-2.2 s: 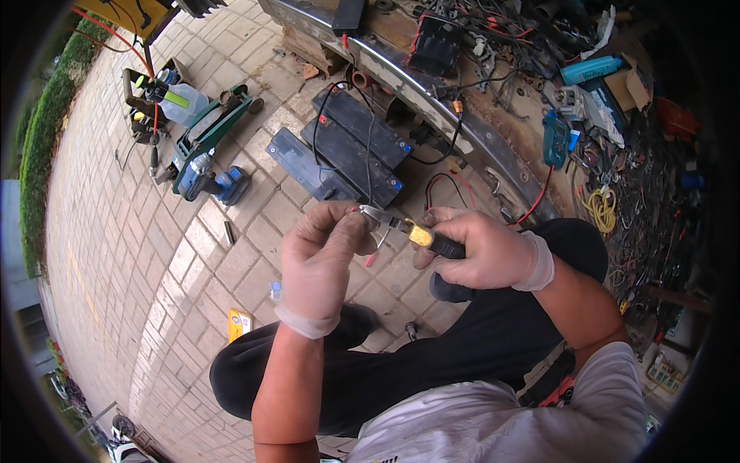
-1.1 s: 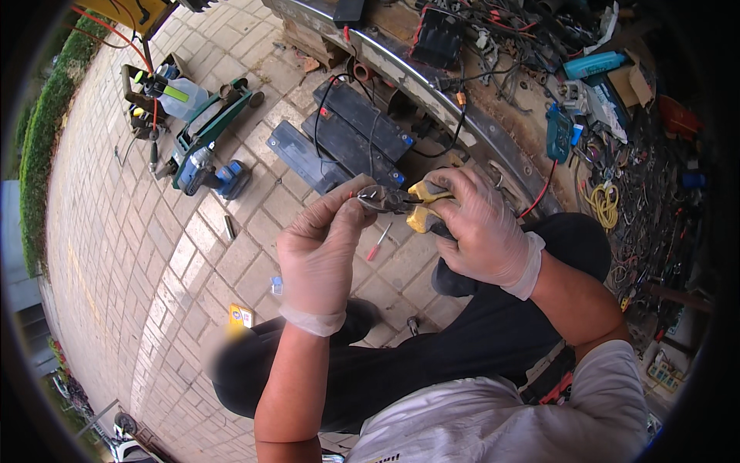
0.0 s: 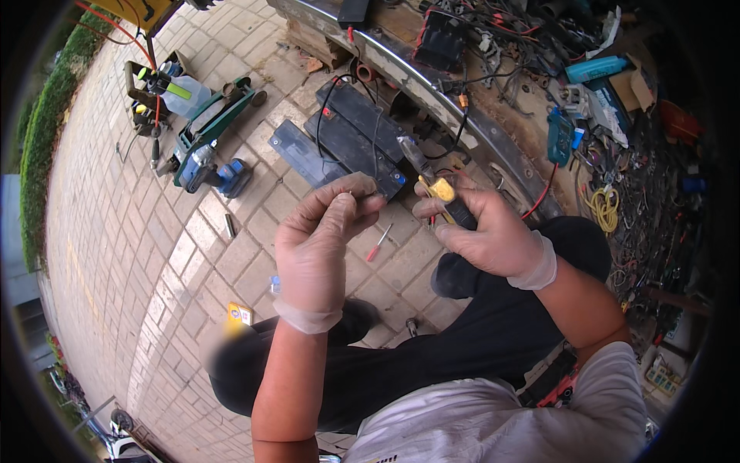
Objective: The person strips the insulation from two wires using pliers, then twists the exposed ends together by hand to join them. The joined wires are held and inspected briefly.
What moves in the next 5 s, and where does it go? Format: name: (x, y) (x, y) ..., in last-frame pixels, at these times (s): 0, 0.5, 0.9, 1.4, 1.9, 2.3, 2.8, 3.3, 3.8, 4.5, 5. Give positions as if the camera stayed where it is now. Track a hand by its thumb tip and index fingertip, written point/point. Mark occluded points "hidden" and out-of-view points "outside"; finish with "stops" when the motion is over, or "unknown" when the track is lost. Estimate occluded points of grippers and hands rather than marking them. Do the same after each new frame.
yellow and black handled pliers: (438, 188) (435, 198) (425, 240) (422, 230) (419, 220) stops
small black connector with short red and white wires: (351, 196) (353, 201) (349, 195) (357, 198) (329, 177) (335, 169) (347, 183) (338, 205) (347, 211) (344, 205) (343, 204)
left hand: (345, 195)/(361, 186) (342, 197)/(360, 194) (333, 190)/(341, 179) (344, 198)/(340, 176) (329, 190)/(294, 132) (333, 165)/(326, 175) (339, 182)/(340, 172) (342, 204)/(348, 207) (343, 216)/(341, 204) (341, 208)/(338, 205) (338, 206)/(339, 206)
right hand: (442, 234)/(426, 225) (445, 241)/(429, 215) (453, 261)/(452, 249) (378, 219)/(373, 197) (337, 194)/(336, 180) (341, 168)/(338, 167) (350, 186)/(354, 185) (341, 202)/(340, 201) (346, 217)/(348, 220) (345, 207)/(344, 211) (348, 205)/(347, 199)

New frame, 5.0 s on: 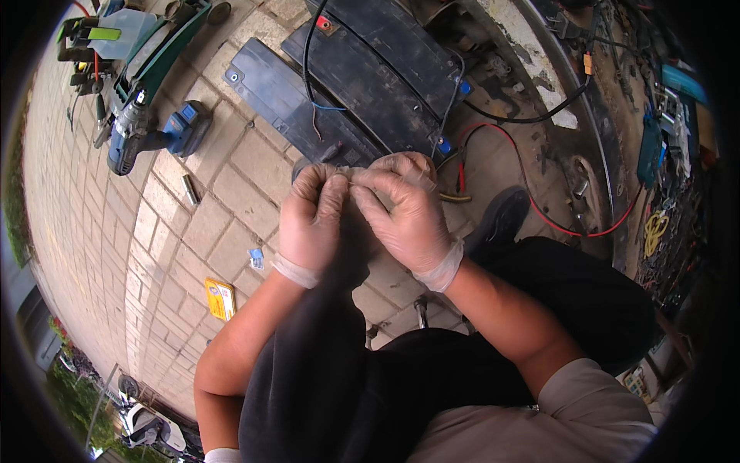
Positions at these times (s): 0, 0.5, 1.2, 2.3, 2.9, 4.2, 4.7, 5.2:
small black connector with short red and white wires: (349, 181) (347, 179) (341, 164) (347, 189) (347, 191) stops
left hand: (341, 182)/(342, 180) (359, 192)/(362, 198) (340, 171)/(339, 155) (340, 204)/(338, 172) (340, 198)/(338, 184) (342, 197)/(339, 182) (344, 202)/(334, 180) (345, 207)/(328, 167)
right hand: (359, 188)/(359, 176) (363, 177)/(356, 175) (372, 162)/(365, 161) (367, 187)/(356, 177) (366, 188)/(356, 176) (369, 192)/(368, 184) (370, 193)/(370, 186) (366, 189)/(360, 184)

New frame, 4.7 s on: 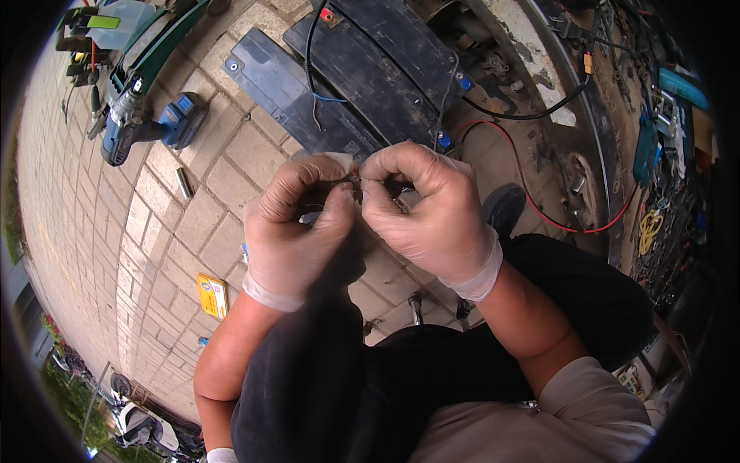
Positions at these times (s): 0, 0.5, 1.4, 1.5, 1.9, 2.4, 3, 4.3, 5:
thin dark gray cable: (443, 106) (439, 105) (443, 109) (444, 110) (445, 107) (432, 102) (433, 103) (430, 95) (430, 88)
left hand: (345, 193)/(336, 169) (346, 198)/(330, 157) (344, 192)/(341, 173) (345, 191)/(342, 175) (343, 194)/(338, 181) (342, 195)/(338, 182) (344, 198)/(346, 183) (344, 189)/(341, 173) (338, 190)/(334, 175)
right hand: (372, 184)/(372, 176) (368, 180)/(362, 174) (366, 190)/(364, 183) (366, 189)/(365, 183) (369, 189)/(370, 182) (365, 191)/(362, 175) (375, 182)/(373, 185) (358, 179)/(362, 180) (355, 179)/(365, 186)

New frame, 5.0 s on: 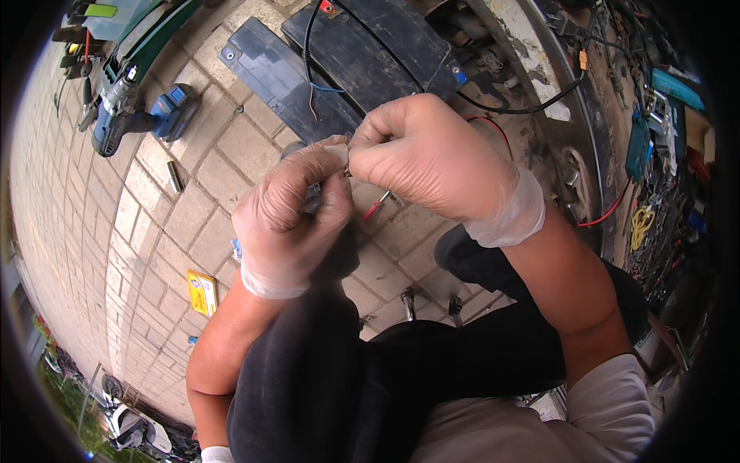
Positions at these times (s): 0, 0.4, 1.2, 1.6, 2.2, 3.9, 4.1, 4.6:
small black connector with short red and white wires: (347, 171) (335, 167) (341, 173) (346, 172) (352, 180) (363, 192) stops
thin dark gray cable: (430, 79) (425, 95) (436, 91) (436, 94) (439, 87) (437, 82) (442, 75) (397, 93)
left hand: (336, 177)/(333, 161) (326, 167)/(321, 151) (330, 173)/(328, 160) (333, 172)/(330, 160) (344, 181)/(348, 170) (350, 176)/(355, 168) (351, 174)/(361, 172) (350, 166)/(356, 166)
right hand: (354, 165)/(364, 174) (363, 174)/(352, 138) (362, 170)/(354, 152) (357, 176)/(357, 158) (376, 182)/(367, 165) (353, 170)/(349, 162) (343, 162)/(345, 141) (394, 176)/(380, 160)

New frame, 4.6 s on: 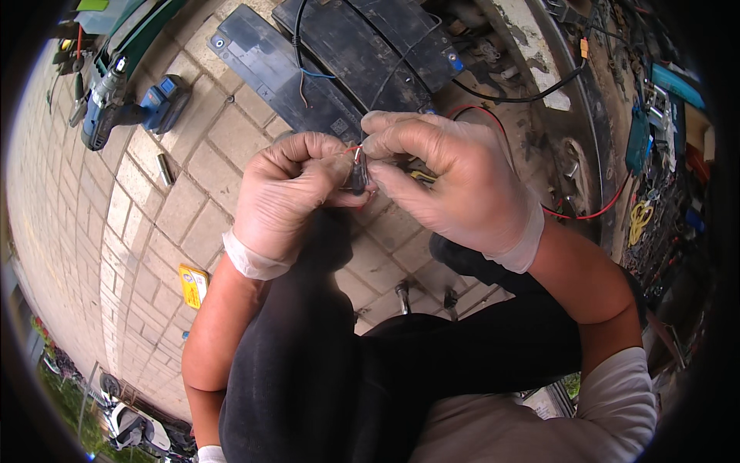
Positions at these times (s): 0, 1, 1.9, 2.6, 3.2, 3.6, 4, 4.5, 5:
small black connector with short red and white wires: (357, 175) (350, 173) (353, 161) (355, 171) (353, 162) (357, 163) (349, 156) (351, 153) (362, 152)
thin dark gray cable: (391, 76) (401, 85) (407, 74) (403, 76) (402, 78) (400, 78) (390, 84) (388, 80) (399, 73)
left hand: (340, 153)/(347, 153) (339, 159)/(340, 154) (342, 159)/(347, 152) (340, 159)/(343, 153) (340, 163)/(342, 148) (344, 175)/(345, 151) (331, 174)/(339, 147) (333, 172)/(343, 146) (356, 160)/(347, 121)
right hand: (387, 163)/(373, 146) (363, 163)/(355, 157) (373, 151)/(375, 147) (368, 157)/(370, 155) (366, 159)/(372, 152) (368, 157)/(375, 154) (361, 158)/(351, 151) (359, 155)/(349, 143) (373, 146)/(368, 142)

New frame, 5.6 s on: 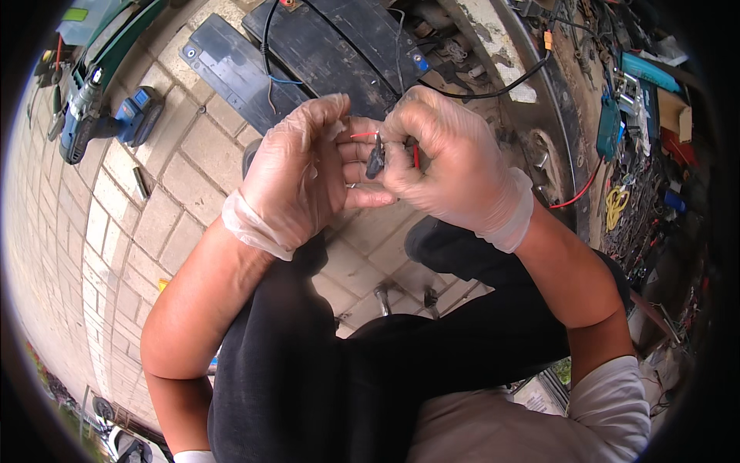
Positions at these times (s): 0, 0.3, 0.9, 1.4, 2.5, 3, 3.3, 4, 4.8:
small black connector with short red and white wires: (375, 161) (413, 182) (416, 156) (407, 157) (392, 157) (393, 163) (403, 162) (392, 166) (389, 160)
thin dark gray cable: (399, 64) (448, 73) (465, 96) (437, 81) (418, 91) (427, 92) (446, 98) (432, 96) (419, 93)
left hand: (338, 99)/(385, 126) (423, 152)/(436, 151) (408, 150)/(414, 140) (404, 133)/(410, 133) (389, 129)/(398, 128) (392, 138)/(394, 134) (397, 139)/(397, 126) (391, 143)/(398, 140) (383, 134)/(393, 127)
right hand: (398, 141)/(400, 136) (435, 161)/(445, 157) (430, 151)/(440, 164) (431, 157)/(434, 132) (434, 151)/(428, 127) (417, 146)/(420, 142) (419, 143)/(418, 158) (411, 153)/(412, 146) (415, 157)/(415, 142)

